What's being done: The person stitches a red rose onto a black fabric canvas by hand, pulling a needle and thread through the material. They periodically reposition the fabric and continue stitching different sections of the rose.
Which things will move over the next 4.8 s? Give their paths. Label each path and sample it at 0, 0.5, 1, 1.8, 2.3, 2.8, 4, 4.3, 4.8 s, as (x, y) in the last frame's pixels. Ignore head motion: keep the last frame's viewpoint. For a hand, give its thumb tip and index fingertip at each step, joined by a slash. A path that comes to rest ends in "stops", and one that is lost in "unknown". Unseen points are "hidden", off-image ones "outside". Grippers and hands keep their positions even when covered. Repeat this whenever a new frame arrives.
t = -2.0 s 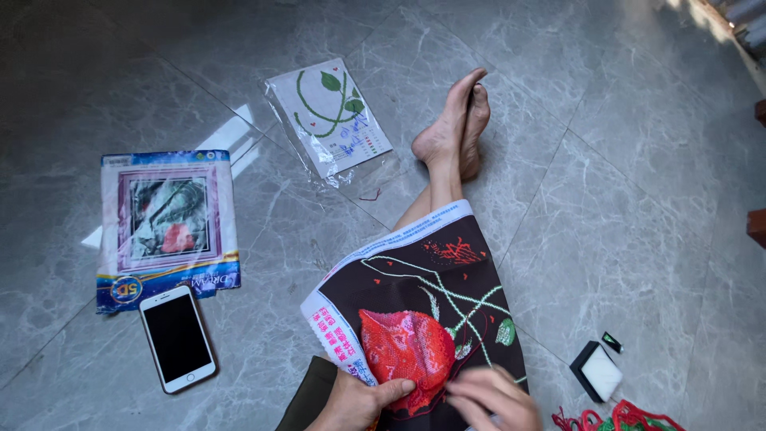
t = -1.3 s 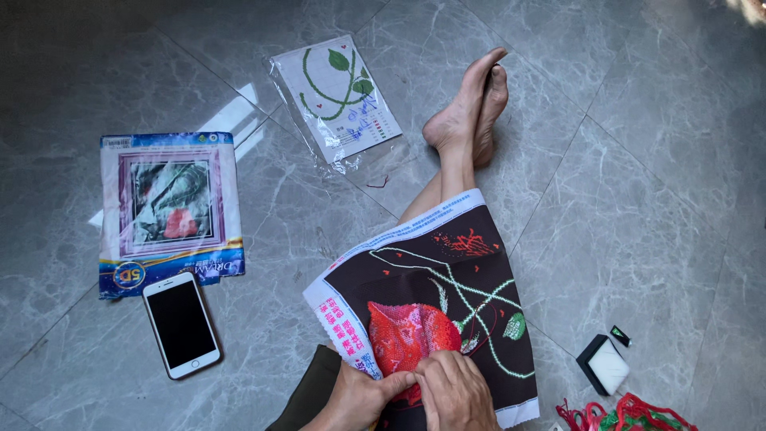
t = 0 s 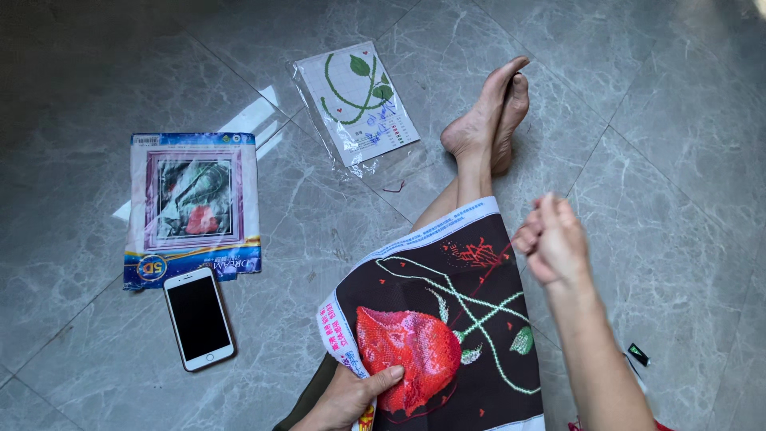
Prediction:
black cross-stitch canvas with red rose: (433, 316) (430, 313) (431, 314) (429, 312) (429, 313) (429, 314) (446, 326) stops
needle with red thread: (509, 248) (559, 245) (424, 367) (443, 341) (460, 315) (469, 303) (435, 403) stops
left hand: (401, 367)/(393, 328) (394, 355)/(388, 324) (395, 382)/(397, 345) (380, 392)/(387, 347) (379, 394)/(391, 351) (381, 393)/(393, 350) (425, 400)/(421, 372) stops
right hand: (547, 192)/(539, 205) (577, 213)/(580, 191) (426, 368)/(426, 369) (443, 345)/(443, 346) (466, 314)/(466, 313) (475, 302)/(473, 303) (437, 420)/(435, 410) stops

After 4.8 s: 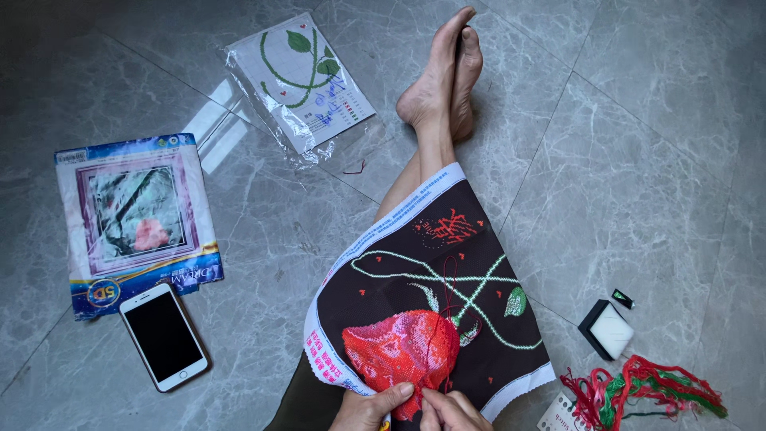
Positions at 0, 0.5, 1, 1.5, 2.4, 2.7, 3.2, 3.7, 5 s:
black cross-stitch canvas with red rose: (426, 305) (429, 310) (441, 298) (441, 299) (439, 302) (439, 302) (440, 303) (440, 304) (405, 284)
needle with red thread: (424, 383) (424, 383) (432, 372) (442, 380) (442, 381) (442, 383) (441, 384) (435, 386) (409, 333)
left hand: (413, 384)/(406, 352) (414, 389)/(409, 357) (421, 358)/(420, 347) (431, 371)/(428, 365) (435, 375)/(427, 361) (435, 374)/(431, 361) (436, 376)/(431, 360) (432, 373)/(425, 382) (384, 351)/(377, 326)
right hand: (429, 398)/(421, 389) (431, 395)/(420, 387) (432, 381)/(427, 376) (441, 388)/(441, 382) (440, 390)/(442, 389) (440, 394)/(441, 388) (442, 397)/(440, 388) (436, 393)/(439, 388) (412, 336)/(417, 340)

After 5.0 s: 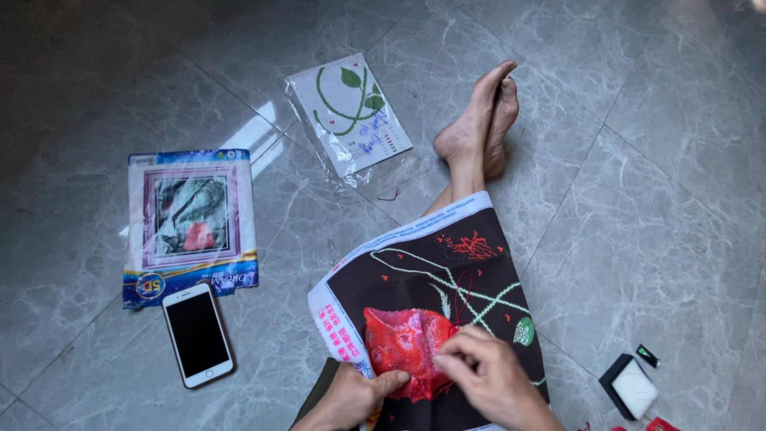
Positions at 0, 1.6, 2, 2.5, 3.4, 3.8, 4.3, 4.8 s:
needle with red thread: (436, 357) (629, 194) (411, 366) (418, 333) (441, 309) (436, 403) (419, 385) (417, 385)
left hand: (408, 372)/(402, 347) (384, 366)/(391, 348) (396, 386)/(396, 338) (404, 387)/(397, 330) (405, 386)/(397, 339) (405, 385)/(397, 339) stops
right hand: (438, 360)/(442, 365) (638, 153)/(618, 181) (417, 369)/(408, 360) (422, 335)/(423, 335) (447, 326)/(447, 308) (440, 410)/(447, 409) (425, 387)/(420, 383) (425, 386)/(419, 384)

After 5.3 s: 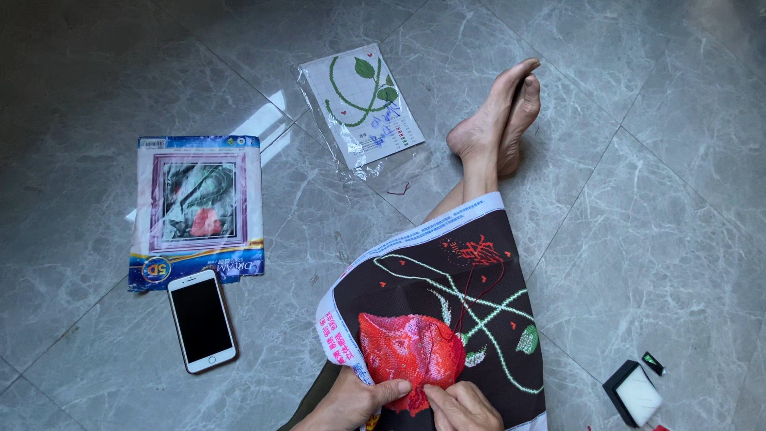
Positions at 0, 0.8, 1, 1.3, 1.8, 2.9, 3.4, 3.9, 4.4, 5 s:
black cross-stitch canvas with red rose: (433, 314) (434, 315) (434, 316) (433, 316) (433, 316) (460, 330) stops
needle with red thread: (424, 385) (426, 390) (425, 390) (425, 390) (422, 389) (442, 404) (444, 414) stops
left hand: (411, 383)/(405, 345) (413, 383)/(404, 341) (413, 385)/(406, 345) (413, 386)/(406, 348) (412, 389)/(411, 363) (433, 400)/(436, 384) (437, 402)/(441, 383) (437, 406)/(441, 390) (438, 411)/(441, 401) (437, 410)/(439, 397)
right hand: (433, 387)/(427, 384) (433, 388)/(427, 392) (432, 394)/(425, 391) (433, 394)/(425, 392) (433, 389)/(425, 388) (447, 416)/(446, 403) (445, 424)/(448, 416) (447, 423)/(446, 415) (450, 426)/(448, 420) (448, 428)/(446, 422)

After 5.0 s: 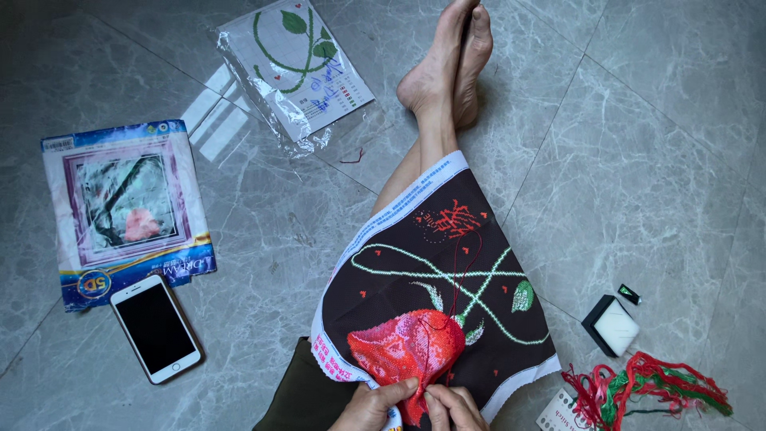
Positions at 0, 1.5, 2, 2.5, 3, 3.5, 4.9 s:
black cross-stitch canvas with red rose: (434, 302) (430, 296) (419, 297) stops
needle with red thread: (426, 387) (413, 370) (438, 306) (639, 228) (406, 362) (406, 335) (409, 374)
left hand: (415, 380)/(418, 366) (410, 376)/(396, 357) (395, 368)/(385, 336) (385, 364)/(376, 333) (395, 385)/(388, 336) stops
right hand: (429, 395)/(426, 390) (410, 373)/(413, 364) (453, 254)/(449, 257) (736, 124)/(717, 159) (408, 366)/(409, 365) (409, 335)/(408, 336) (423, 380)/(411, 372)

